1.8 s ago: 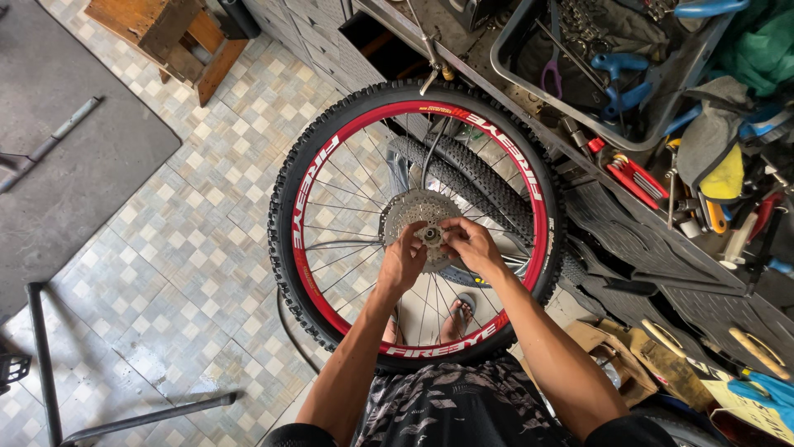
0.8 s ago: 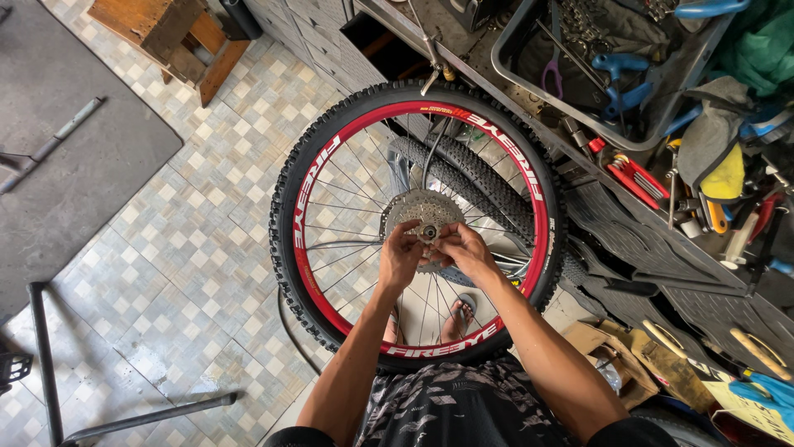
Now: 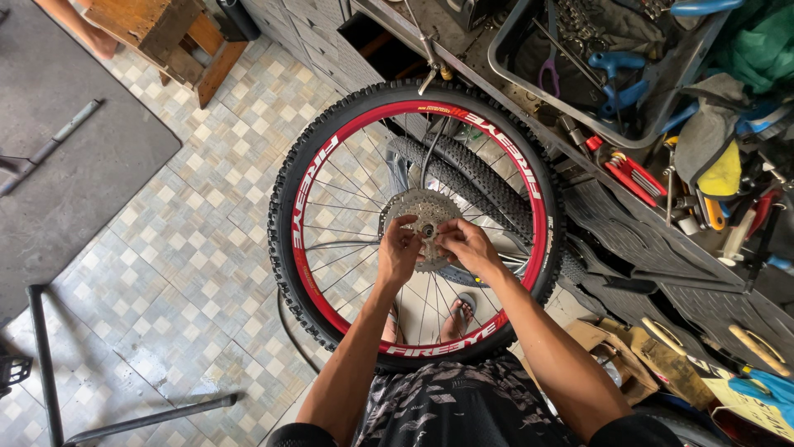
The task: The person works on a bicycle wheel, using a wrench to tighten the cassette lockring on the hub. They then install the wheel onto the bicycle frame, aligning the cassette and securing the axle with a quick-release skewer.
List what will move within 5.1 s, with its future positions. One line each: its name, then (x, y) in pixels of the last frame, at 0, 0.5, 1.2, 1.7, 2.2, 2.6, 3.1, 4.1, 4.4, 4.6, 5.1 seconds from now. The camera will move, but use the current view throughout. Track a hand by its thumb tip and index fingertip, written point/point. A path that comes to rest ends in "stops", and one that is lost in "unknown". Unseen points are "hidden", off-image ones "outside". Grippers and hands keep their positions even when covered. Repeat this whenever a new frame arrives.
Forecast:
smallest steel cassette sprocket: hidden hidden hidden hidden hidden hidden hidden hidden (590, 43) (632, 10) (426, 150)
left hand: (421, 236)/(415, 219) (421, 237)/(418, 221) (419, 235)/(421, 218) (416, 232)/(418, 215) (416, 235)/(419, 218) (415, 236)/(420, 219) (426, 245)/(419, 219) (438, 236)/(428, 216) (433, 226)/(425, 211) (432, 219)/(427, 207) (421, 175)/(421, 160)
right hand: (442, 239)/(440, 233) (443, 238)/(440, 230) (442, 236)/(443, 229) (441, 235)/(441, 227) (443, 235)/(443, 226) (442, 233)/(442, 226) (454, 221)/(456, 209) (580, 52)/(593, 45) (601, 39)/(613, 36) (630, 11)/outside (446, 152)/(435, 131)

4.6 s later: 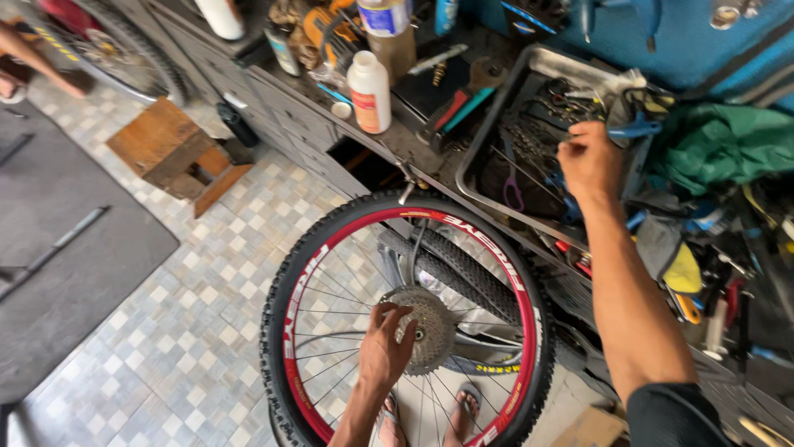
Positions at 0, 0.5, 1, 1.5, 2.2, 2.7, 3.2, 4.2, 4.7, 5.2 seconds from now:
smallest steel cassette sprocket: (566, 144) (403, 266) (395, 321) (406, 322) (419, 346) (419, 349) (416, 351) (414, 351) (411, 352) hidden
left hand: (414, 322)/(409, 309) (399, 287)/(399, 272) (370, 330)/(386, 320) (386, 332)/(394, 317) (411, 355)/(415, 331) (411, 359)/(419, 338) (406, 358)/(415, 338) (403, 351)/(399, 335) (417, 364)/(413, 341) (410, 360)/(411, 341)
right hand: (564, 144)/(576, 131) (419, 270)/(408, 251) (418, 323)/(405, 304) (426, 328)/(419, 311) (432, 352)/(428, 345) (432, 355)/(430, 348) (429, 358)/(430, 349) (424, 358)/(427, 351) (425, 353)/(429, 339) (567, 185)/(573, 179)

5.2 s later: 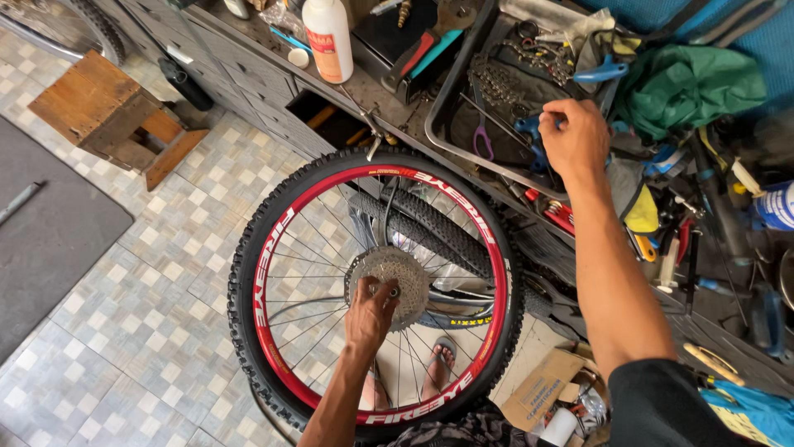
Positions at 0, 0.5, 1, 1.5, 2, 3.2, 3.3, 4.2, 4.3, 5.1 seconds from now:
cassette lockring: hidden (519, 102) (405, 264) (395, 283) stops
grey and yellow cloth: (633, 192) (633, 192) (633, 192) (633, 192) (633, 192) (633, 192) (633, 192) (633, 192) (633, 192) (691, 178)
left hand: (396, 301)/(395, 284) (398, 297)/(395, 279) (397, 304)/(382, 268) (394, 302)/(382, 277) (394, 301)/(383, 277) (393, 301)/(383, 276) (394, 301)/(383, 275) (395, 298)/(383, 271) (399, 296)/(385, 272) (386, 297)/(401, 279)
right hand: (543, 117)/(549, 110) (517, 99)/(534, 94) (405, 268)/(406, 259) (395, 284)/(398, 268) (399, 294)/(395, 273) (394, 295)/(401, 274) (400, 296)/(394, 276) (391, 272)/(405, 263) (435, 227)/(448, 220) (721, 172)/(731, 143)

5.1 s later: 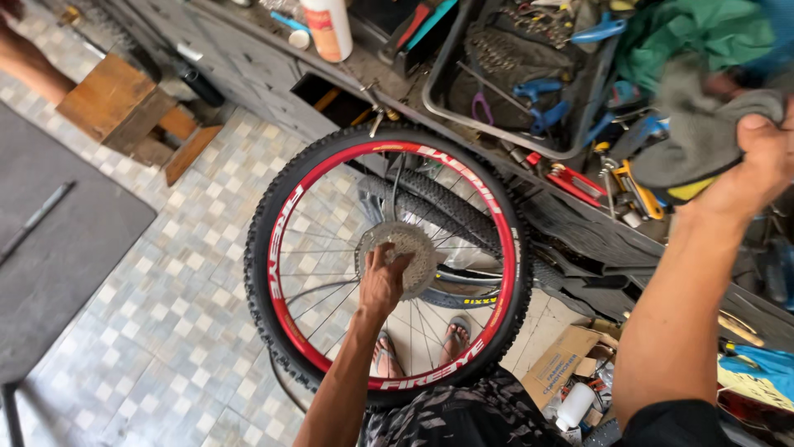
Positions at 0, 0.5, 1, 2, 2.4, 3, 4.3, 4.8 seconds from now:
grey and yellow cloth: (701, 134) (404, 248) (426, 243) (418, 225) (432, 251) (735, 146) stops
left hand: (397, 273)/(411, 254) (385, 274)/(385, 251) (381, 273)/(387, 252) (380, 276)/(386, 250) (383, 273)/(388, 250) (411, 267)/(402, 255) (404, 279)/(391, 250) (404, 278)/(392, 251)
right hand: (732, 123)/(742, 93) (390, 259)/(399, 243) (411, 247)/(422, 232) (408, 236)/(410, 220) (422, 254)/(441, 239) (698, 186)/(741, 163) (411, 267)/(403, 249) (408, 265)/(411, 252)

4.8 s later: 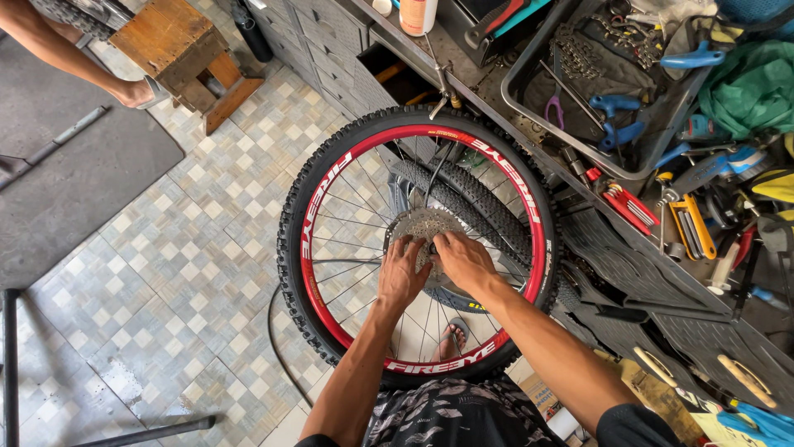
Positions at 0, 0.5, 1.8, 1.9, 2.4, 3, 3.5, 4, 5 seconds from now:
left hand: (430, 267)/(422, 238) (429, 267)/(423, 238) (432, 246)/(435, 224) (437, 246)/(440, 226) (449, 250)/(426, 228) (448, 249)/(413, 224) (446, 249)/(412, 225) stops
right hand: (435, 254)/(440, 242) (441, 252)/(435, 235) (430, 250)/(436, 261) (430, 245)/(440, 255) (654, 224)/(657, 233) (747, 223)/(748, 229) (693, 186)/(694, 188) (557, 108)/(567, 97) (760, 249)/(766, 247)

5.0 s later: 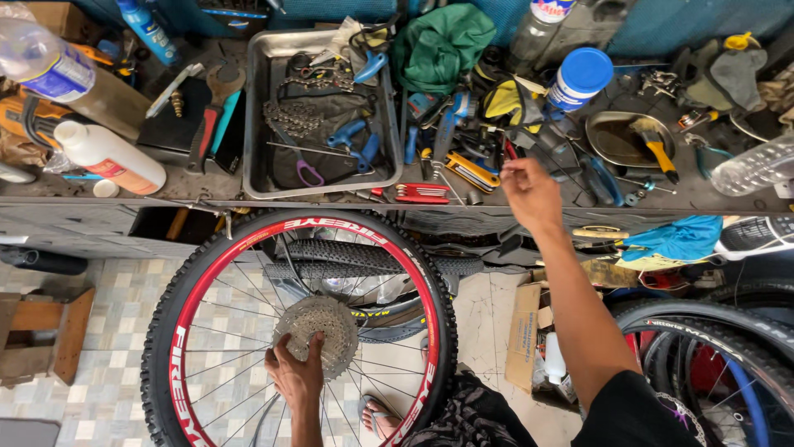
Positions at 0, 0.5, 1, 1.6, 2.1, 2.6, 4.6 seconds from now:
left hand: (321, 337)/(286, 335) (317, 335)/(286, 337) (316, 335)/(286, 337) (317, 332)/(288, 334) (317, 333)/(289, 334) (316, 329)/(289, 330) (312, 268)/(302, 265)
right hand: (505, 173)/(509, 168) (518, 179)/(520, 176) (492, 187)/(494, 183) (437, 175)/(439, 171) (382, 193)/(384, 188) (372, 226)/(372, 219) outside

